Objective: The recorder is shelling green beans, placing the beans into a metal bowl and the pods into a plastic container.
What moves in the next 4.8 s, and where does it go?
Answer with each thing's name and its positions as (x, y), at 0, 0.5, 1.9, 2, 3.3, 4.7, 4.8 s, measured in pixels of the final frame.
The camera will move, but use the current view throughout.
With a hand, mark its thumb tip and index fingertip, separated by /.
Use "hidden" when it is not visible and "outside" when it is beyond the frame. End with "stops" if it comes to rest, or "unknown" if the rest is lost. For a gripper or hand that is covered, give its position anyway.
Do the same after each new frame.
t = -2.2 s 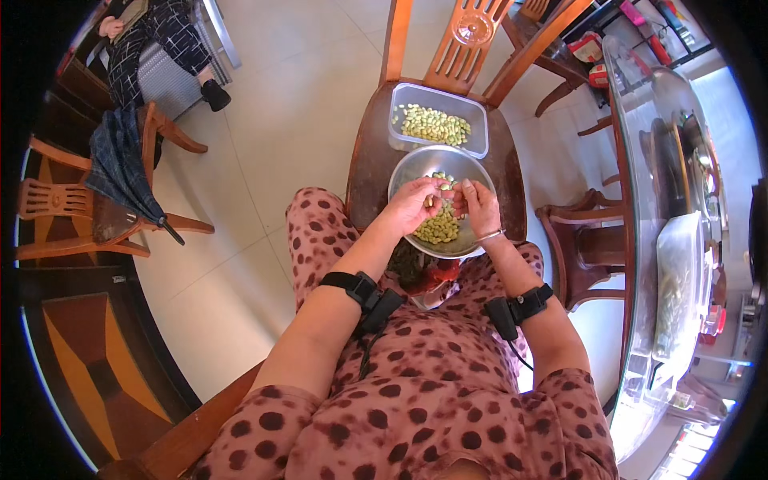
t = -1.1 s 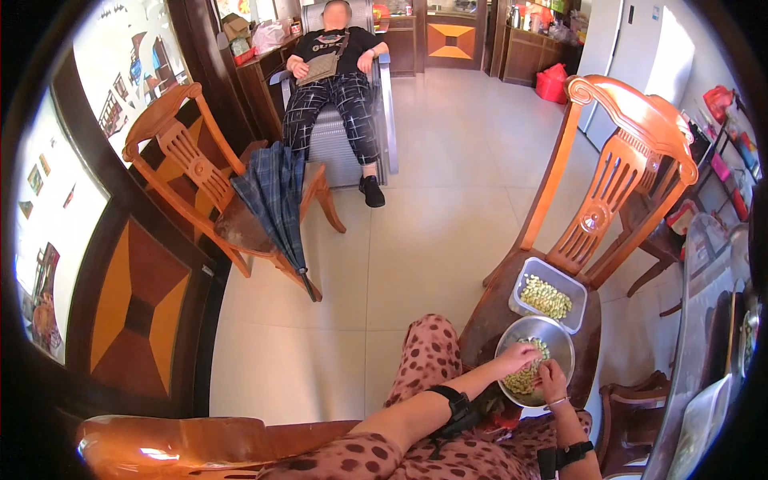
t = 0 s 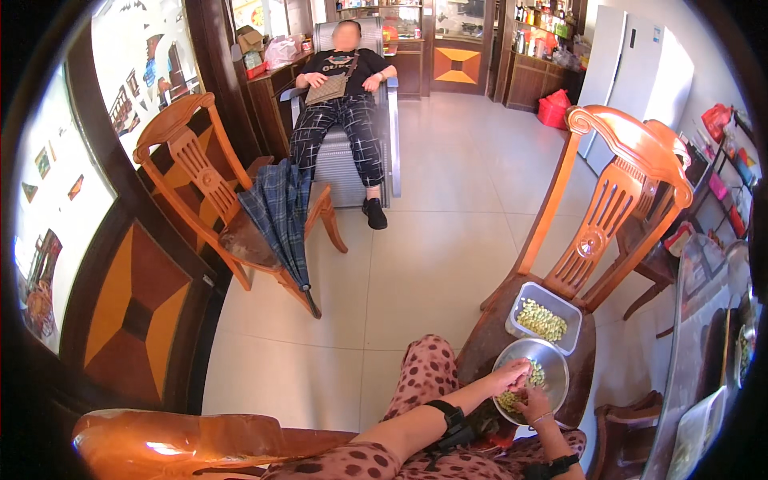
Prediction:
left hand: (531, 366)/(528, 373) (532, 367)/(534, 373) (529, 368)/(530, 374) (529, 367)/(530, 374) (553, 360)/(559, 355) (524, 345)/(528, 343) (515, 345)/(519, 338)
right hand: (518, 403)/(522, 393) (536, 389)/(538, 389) (526, 410)/(525, 405) (524, 412)/(523, 407) (556, 360)/(543, 356) (576, 349)/(576, 330) (556, 355)/(561, 336)

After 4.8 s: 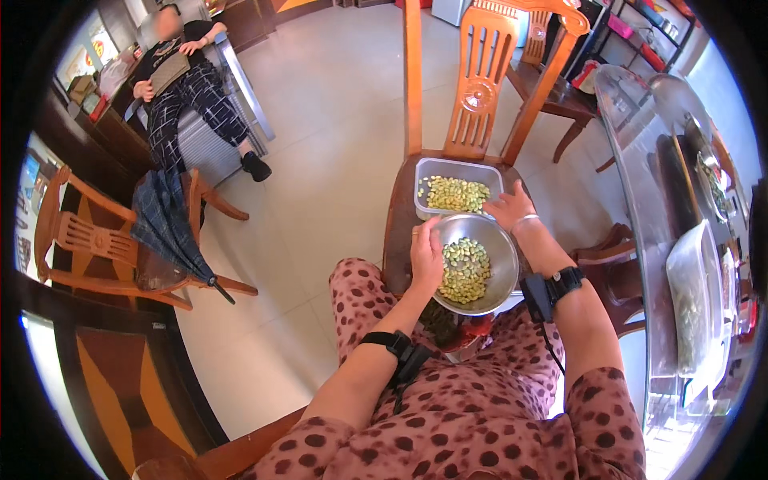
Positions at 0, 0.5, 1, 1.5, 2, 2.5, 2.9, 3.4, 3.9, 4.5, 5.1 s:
left hand: (436, 235)/(437, 225) (454, 243)/(453, 237) (450, 245)/(454, 228) (457, 250)/(457, 243) (453, 251)/(457, 234) (459, 250)/(459, 239) (459, 250)/(459, 241) (458, 253)/(459, 236) (460, 257)/(464, 247) (458, 258)/(461, 242) (465, 256)/(461, 252)
right hand: (493, 226)/(490, 203) (503, 234)/(511, 214) stops

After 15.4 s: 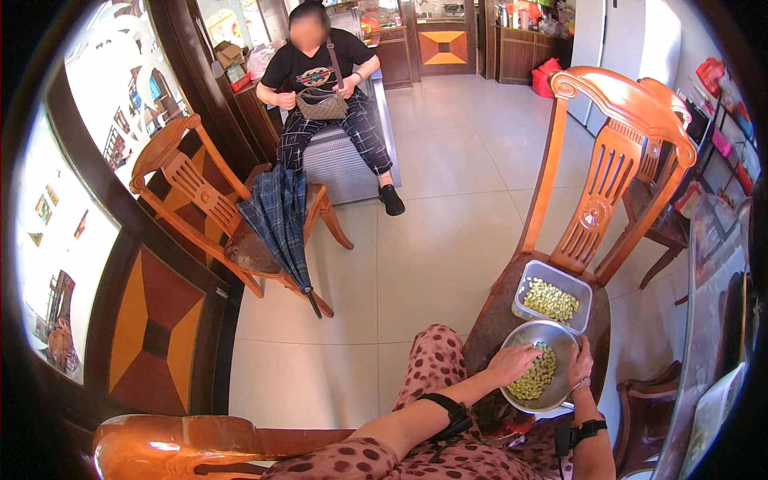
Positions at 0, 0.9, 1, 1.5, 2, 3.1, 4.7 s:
left hand: (530, 361)/(538, 350) (530, 362)/(539, 349) (530, 361)/(538, 352) (531, 358)/(539, 346) (529, 346)/(539, 330) (533, 307)/(534, 303) (535, 346)/(533, 346)
right hand: (576, 346)/(583, 336) (576, 346)/(583, 336) (576, 346)/(583, 336) (575, 345)/(584, 334) (578, 347)/(586, 336) (553, 349)/(552, 342) (543, 350)/(544, 347)

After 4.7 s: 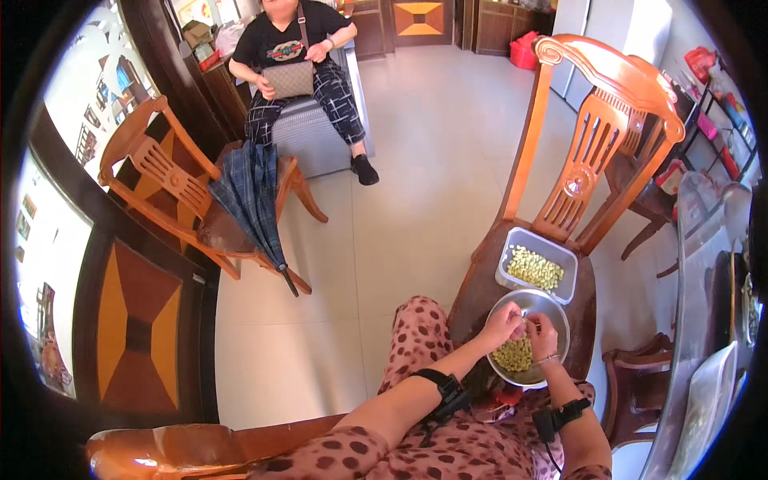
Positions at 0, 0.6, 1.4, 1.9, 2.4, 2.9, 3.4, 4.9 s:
small green bean: (524, 313) (529, 318) (536, 324) (537, 325) (537, 325) (537, 324) (535, 324) hidden
left hand: (521, 316)/(519, 316) (520, 312)/(522, 317) (533, 327)/(533, 333) (532, 328)/(531, 330) (529, 324)/(529, 329) (533, 329)/(535, 335) (535, 330)/(534, 333) (518, 311)/(526, 313)
right hand: (530, 321)/(530, 317) (527, 331)/(531, 325) (535, 338)/(538, 332) (539, 339)/(539, 332) (544, 335)/(543, 338) (539, 330)/(540, 334) (540, 327)/(540, 333) (517, 320)/(522, 311)

